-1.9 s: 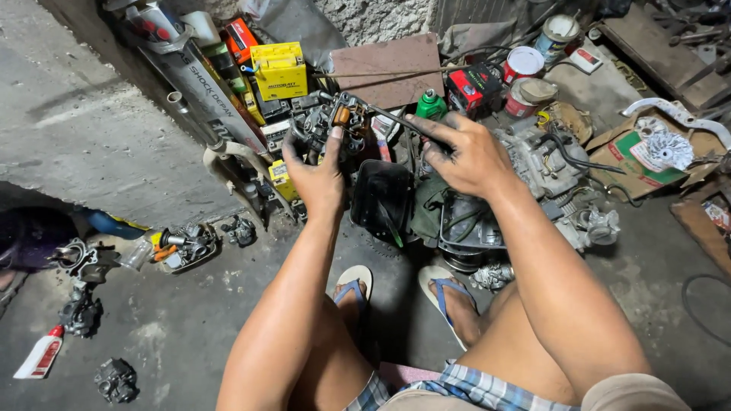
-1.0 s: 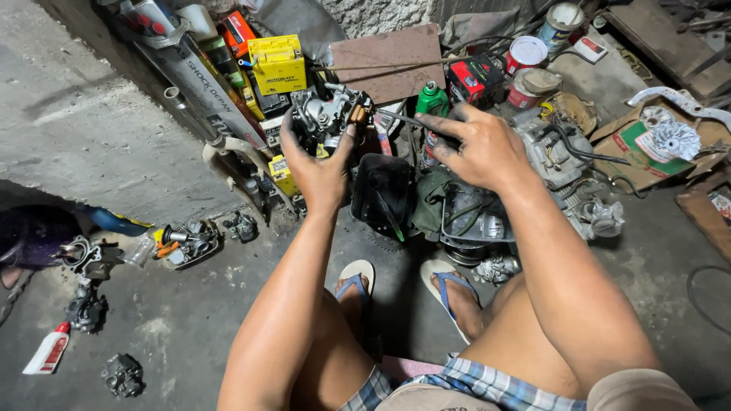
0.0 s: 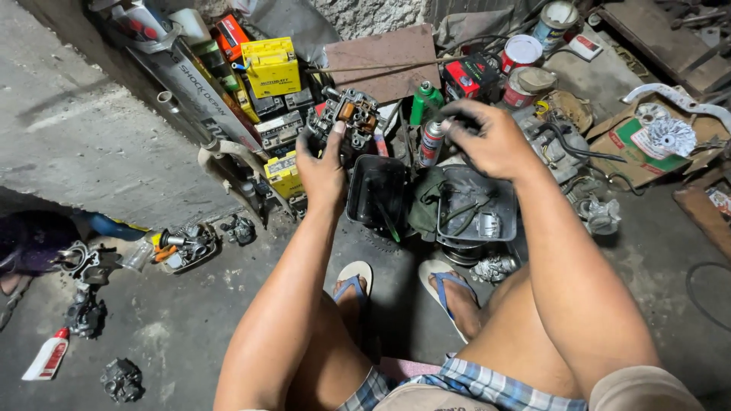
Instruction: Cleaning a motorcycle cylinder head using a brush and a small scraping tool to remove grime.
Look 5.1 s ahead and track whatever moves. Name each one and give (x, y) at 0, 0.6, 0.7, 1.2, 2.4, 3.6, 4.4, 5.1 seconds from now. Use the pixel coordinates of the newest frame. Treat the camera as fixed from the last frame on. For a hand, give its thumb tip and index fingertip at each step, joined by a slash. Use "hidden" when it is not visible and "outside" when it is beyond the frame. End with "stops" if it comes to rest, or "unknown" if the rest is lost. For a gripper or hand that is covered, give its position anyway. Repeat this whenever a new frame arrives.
metal carburetor body with orange floats: (343, 120) (349, 124) (347, 124) (351, 131) (358, 125) (335, 128) (351, 128) (354, 128)
black-handled screwdriver: (459, 126) (472, 175) (471, 180) (469, 191) (480, 195) (472, 204) (473, 202) (466, 186)
left hand: (333, 129)/(308, 128) (355, 134)/(311, 114) (339, 131)/(313, 129) (334, 131)/(324, 147) (341, 125)/(339, 141) (312, 127)/(342, 139) (335, 128)/(357, 146) (333, 132)/(361, 143)
right hand: (445, 132)/(438, 116) (464, 166)/(478, 159) (462, 169)/(478, 162) (465, 176)/(477, 169) (460, 195)/(460, 193) (472, 173)/(482, 167) (490, 193)/(509, 193) (465, 177)/(474, 167)

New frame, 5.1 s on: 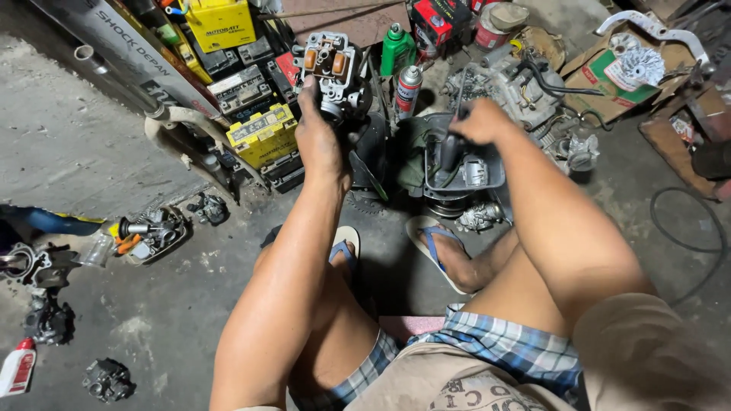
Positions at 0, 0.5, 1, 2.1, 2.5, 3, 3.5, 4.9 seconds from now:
metal carburetor body with orange floats: (332, 74) (334, 71) (338, 70) (330, 73) (338, 73) (367, 77) (400, 76) (391, 74)
black-handled screwdriver: (453, 135) (440, 149) stops
silver carburetor float bowl: (475, 171) (475, 171) (476, 116) (462, 174) stops
left hand: (309, 80)/(341, 92) (318, 69)/(339, 94) (321, 70)/(342, 93) (314, 66)/(336, 93) (317, 72)/(335, 97) (348, 82)/(352, 96) (384, 79)/(386, 89) (383, 78)/(359, 90)
right hand: (450, 125)/(458, 114) (470, 157)/(486, 145) (492, 113)/(501, 109) (473, 164)/(477, 159) (470, 122)/(482, 117) (452, 68)/(438, 34) (455, 42)/(452, 41) (421, 64)/(415, 43)

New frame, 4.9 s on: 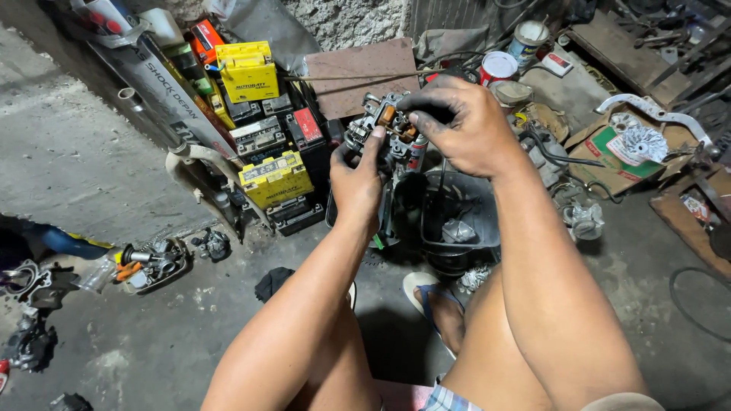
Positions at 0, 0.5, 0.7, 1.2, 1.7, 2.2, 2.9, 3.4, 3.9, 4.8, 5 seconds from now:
left hand: (376, 131)/(358, 142) (368, 133)/(350, 146) (373, 135)/(353, 149) (380, 133)/(355, 145) (386, 129)/(357, 139) (391, 131)/(359, 139) (395, 132)/(343, 128) (392, 131)/(341, 128) (392, 131)/(341, 127) stops
right hand: (411, 121)/(408, 103) (410, 123)/(406, 102) (417, 116)/(410, 106) (421, 119)/(418, 110) (420, 117)/(421, 104) (416, 116)/(428, 115) (421, 104)/(435, 120) (424, 106)/(434, 121) (420, 104)/(430, 118) (422, 106)/(427, 127) (419, 110)/(425, 126)

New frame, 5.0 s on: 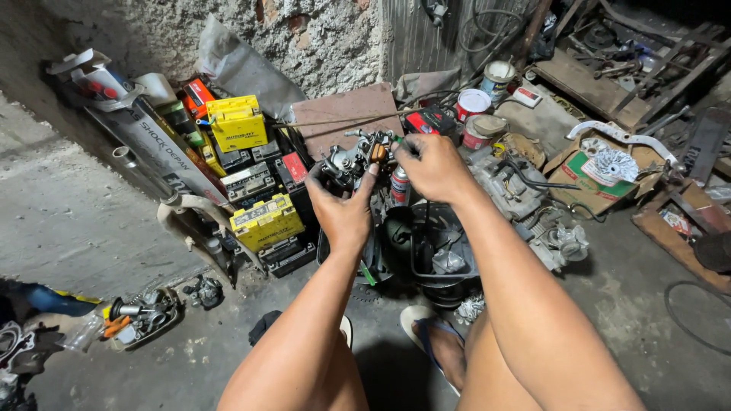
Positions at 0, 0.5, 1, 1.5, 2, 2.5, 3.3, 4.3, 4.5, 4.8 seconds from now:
metal carburetor body with orange floats: (358, 160) (353, 158) (349, 160) (347, 160) (344, 159) (334, 159) (342, 162) (349, 163) (356, 161) (363, 161)
left hand: (373, 168)/(324, 163) (369, 167)/(320, 164) (366, 169)/(315, 164) (355, 167)/(314, 171) (353, 165)/(314, 171) (340, 166)/(305, 173) (326, 166)/(320, 181) (336, 161)/(335, 181) (344, 163)/(340, 182) (353, 162)/(341, 180)
right hand: (397, 148)/(404, 162) (394, 144)/(406, 162) (398, 148)/(403, 163) (428, 189)/(437, 197) (422, 239)/(435, 236) (423, 221)/(435, 221) (424, 221)/(437, 216) (456, 224)/(467, 219) (432, 257)/(453, 242) (431, 269)/(449, 250)

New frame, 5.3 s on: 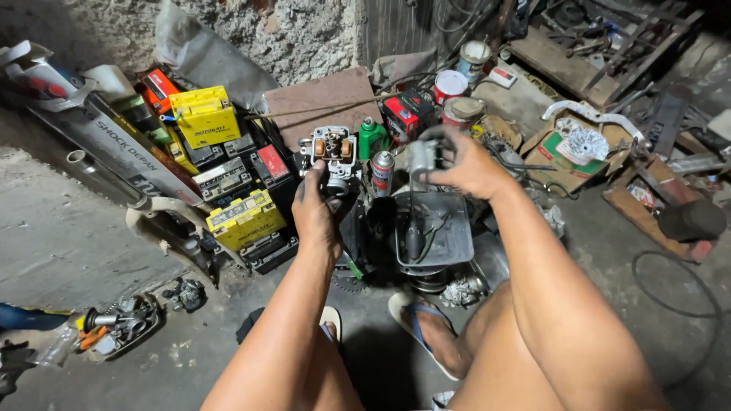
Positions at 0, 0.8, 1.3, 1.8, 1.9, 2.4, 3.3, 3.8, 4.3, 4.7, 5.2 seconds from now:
metal carburetor body with orange floats: (331, 159) (419, 197) (456, 230) (448, 233) (428, 238) stops
silver carburetor float bowl: (425, 158) (429, 122) (421, 118) (407, 131) (400, 137) (352, 153) (300, 171) (263, 175) (261, 179) (252, 193) (263, 163)
green-handled toothbrush: (352, 263) (352, 263) (352, 263) (352, 263) (352, 263) (352, 263) (352, 263) (346, 253) (341, 245) (337, 239) (339, 220)
left hand: (320, 162)/(316, 175) (425, 196)/(376, 189) (460, 261)/(441, 209) (452, 257)/(435, 211) (434, 243)/(415, 206) (353, 192)/(319, 152) (304, 170)/(300, 163) (245, 179)/(263, 192) (241, 177)/(258, 191) (239, 190)/(258, 189) (239, 171)/(273, 161)
right hand: (422, 183)/(425, 140) (427, 158)/(443, 101) (421, 155)/(441, 97) (412, 164)/(426, 110) (407, 167)/(419, 116) (367, 177)/(369, 132) (318, 176)/(322, 159) (310, 252)/(332, 216) (321, 262)/(333, 227) (346, 258)/(344, 249) (351, 246)/(352, 243)

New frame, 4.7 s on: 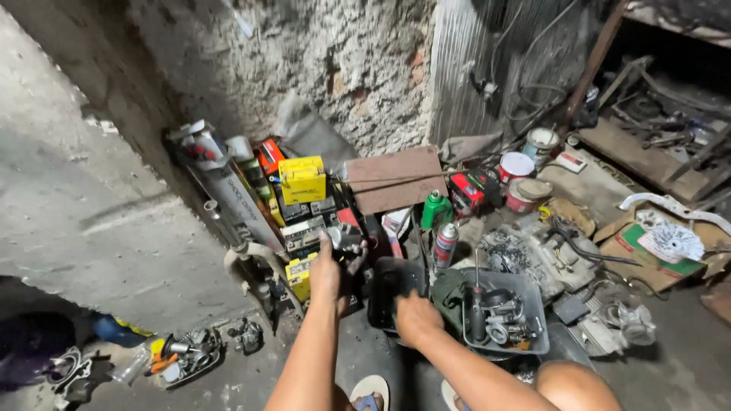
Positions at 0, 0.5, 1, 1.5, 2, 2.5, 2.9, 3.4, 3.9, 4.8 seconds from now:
silver carburetor float bowl: (342, 237) (357, 212) (359, 229) (381, 229) (370, 223) (368, 236) (372, 247) (381, 259) (377, 261) (380, 267)
green-handled toothbrush: (402, 291) (412, 274) (426, 249) (406, 254) (407, 254) (413, 253) (411, 263) (417, 274) (414, 282) (414, 287)
left hand: (328, 232)/(341, 233) (333, 216)/(360, 211) (335, 231)/(358, 220) (360, 230)/(380, 220) (351, 235)/(367, 226) (381, 241)/(352, 222) (384, 255)/(356, 231) (397, 268)/(372, 241) (389, 275)/(363, 248) (385, 287)/(366, 255)
right hand: (405, 311)/(403, 302) (412, 300)/(412, 297) (443, 265)/(440, 254) (417, 262)/(412, 257) (414, 259)/(411, 257) (419, 263)/(416, 259) (415, 268)/(412, 263) (423, 280)/(420, 274) (426, 290)/(421, 284) (421, 289)/(418, 283)

